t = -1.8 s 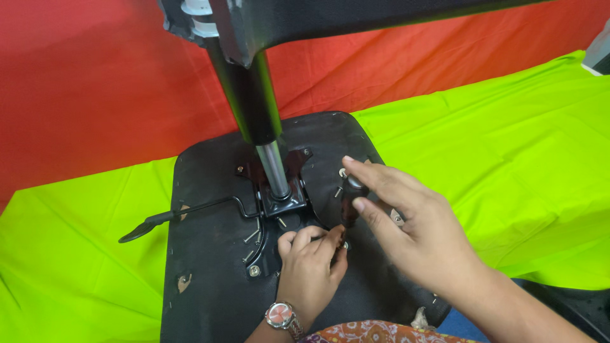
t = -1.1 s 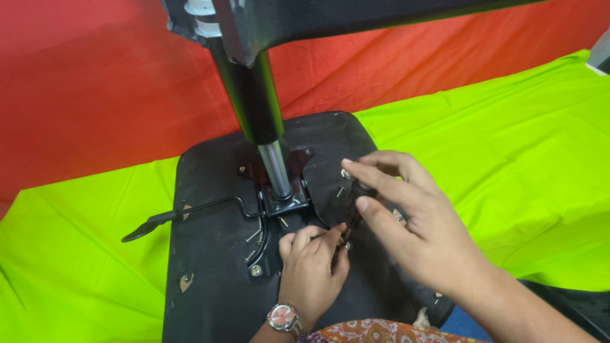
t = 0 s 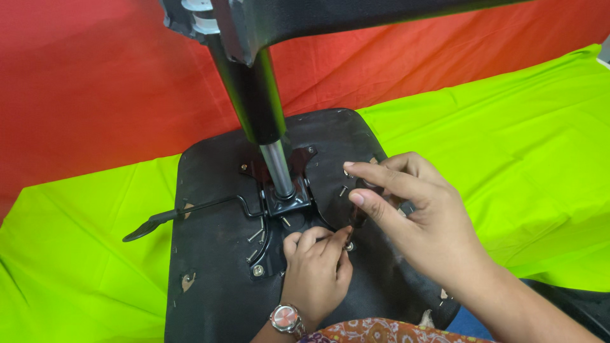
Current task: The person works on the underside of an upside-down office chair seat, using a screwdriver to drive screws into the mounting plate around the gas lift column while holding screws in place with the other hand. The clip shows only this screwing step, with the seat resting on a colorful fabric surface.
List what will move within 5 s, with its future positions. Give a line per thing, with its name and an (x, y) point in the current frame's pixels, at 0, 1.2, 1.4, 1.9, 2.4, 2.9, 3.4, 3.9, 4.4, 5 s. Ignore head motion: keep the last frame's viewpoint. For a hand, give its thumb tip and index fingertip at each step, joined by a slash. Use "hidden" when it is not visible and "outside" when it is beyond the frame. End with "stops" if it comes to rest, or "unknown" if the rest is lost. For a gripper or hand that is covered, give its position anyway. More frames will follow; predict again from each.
left hand: (347, 253)/(349, 229) (345, 254)/(349, 228) (344, 257)/(346, 229) (343, 256)/(348, 228) (344, 256)/(346, 231) (344, 257)/(347, 228) (344, 257)/(347, 228) (342, 253)/(344, 232) (349, 252)/(342, 241) (348, 248)/(340, 240)
right hand: (358, 202)/(352, 171) (359, 205)/(350, 174) (369, 209)/(349, 168) (368, 198)/(352, 154) (356, 212)/(347, 157) (358, 209)/(351, 159) (354, 210)/(346, 172) (358, 206)/(351, 170) (352, 221)/(339, 179) (358, 206)/(345, 173)

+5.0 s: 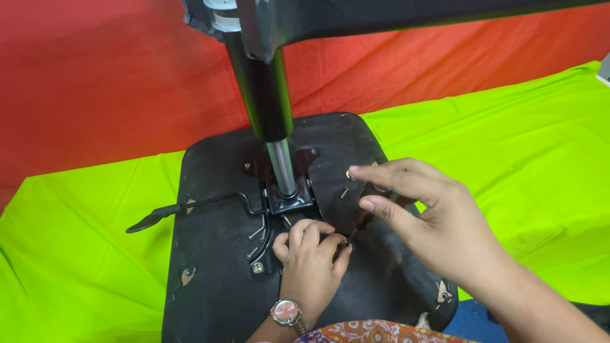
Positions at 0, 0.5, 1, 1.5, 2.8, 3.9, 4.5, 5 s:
right hand: (363, 206)/(352, 174) (363, 211)/(356, 174) (373, 196)/(367, 170) (367, 204)/(359, 156) (376, 199)/(373, 176) (375, 196)/(359, 161) (365, 202)/(364, 173) (376, 197)/(367, 172)

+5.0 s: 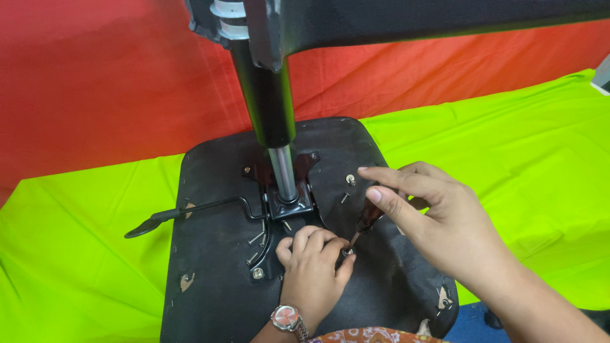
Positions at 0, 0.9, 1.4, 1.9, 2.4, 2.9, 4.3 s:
right hand: (377, 202)/(368, 177) (373, 201)/(365, 170) (366, 203)/(360, 152) (362, 204)/(359, 154) (370, 196)/(366, 150) (379, 199)/(360, 167) (381, 193)/(361, 161)

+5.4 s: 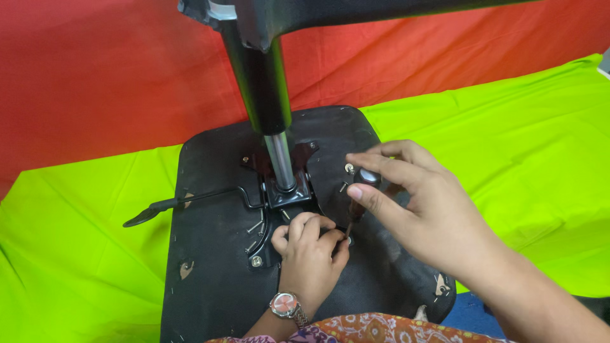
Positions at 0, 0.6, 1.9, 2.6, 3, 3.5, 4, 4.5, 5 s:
dark-handled screwdriver: (357, 203) (364, 201) (368, 202) (369, 209) (365, 206) (362, 203) (365, 198) (361, 204) (359, 206)
right hand: (358, 194)/(354, 161) (365, 192)/(350, 152) (369, 195)/(350, 153) (360, 196)/(359, 173) (360, 198)/(342, 160) (355, 198)/(346, 140) (353, 191)/(349, 140) (349, 197)/(348, 165) (354, 196)/(350, 171)

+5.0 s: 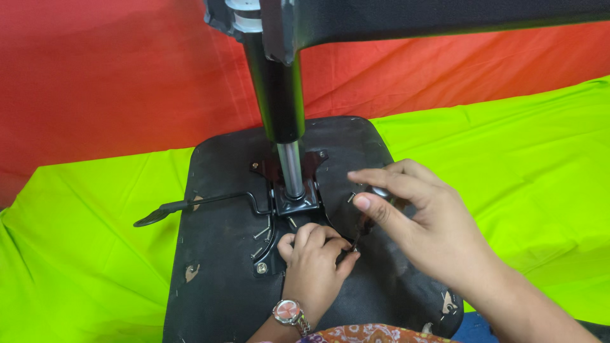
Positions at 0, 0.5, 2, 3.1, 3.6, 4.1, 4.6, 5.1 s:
right hand: (363, 205)/(359, 180) (361, 201)/(356, 168) (368, 203)/(351, 165) (369, 206)/(364, 178) (371, 202)/(364, 174) (363, 206)/(357, 171) (367, 202)/(357, 163) (372, 200)/(358, 164)

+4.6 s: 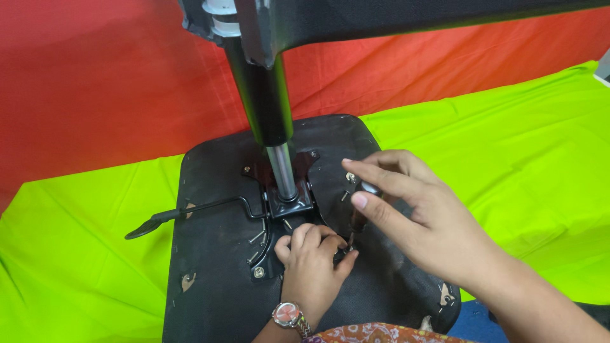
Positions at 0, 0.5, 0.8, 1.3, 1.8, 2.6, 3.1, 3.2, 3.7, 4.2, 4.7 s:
right hand: (359, 202)/(346, 164) (363, 200)/(347, 165) (367, 203)/(356, 172) (354, 199)/(347, 158) (361, 204)/(344, 160) (357, 198)/(351, 173) (366, 203)/(351, 169) (368, 198)/(349, 169) (357, 206)/(347, 161) (360, 208)/(352, 174) (362, 206)/(356, 173)

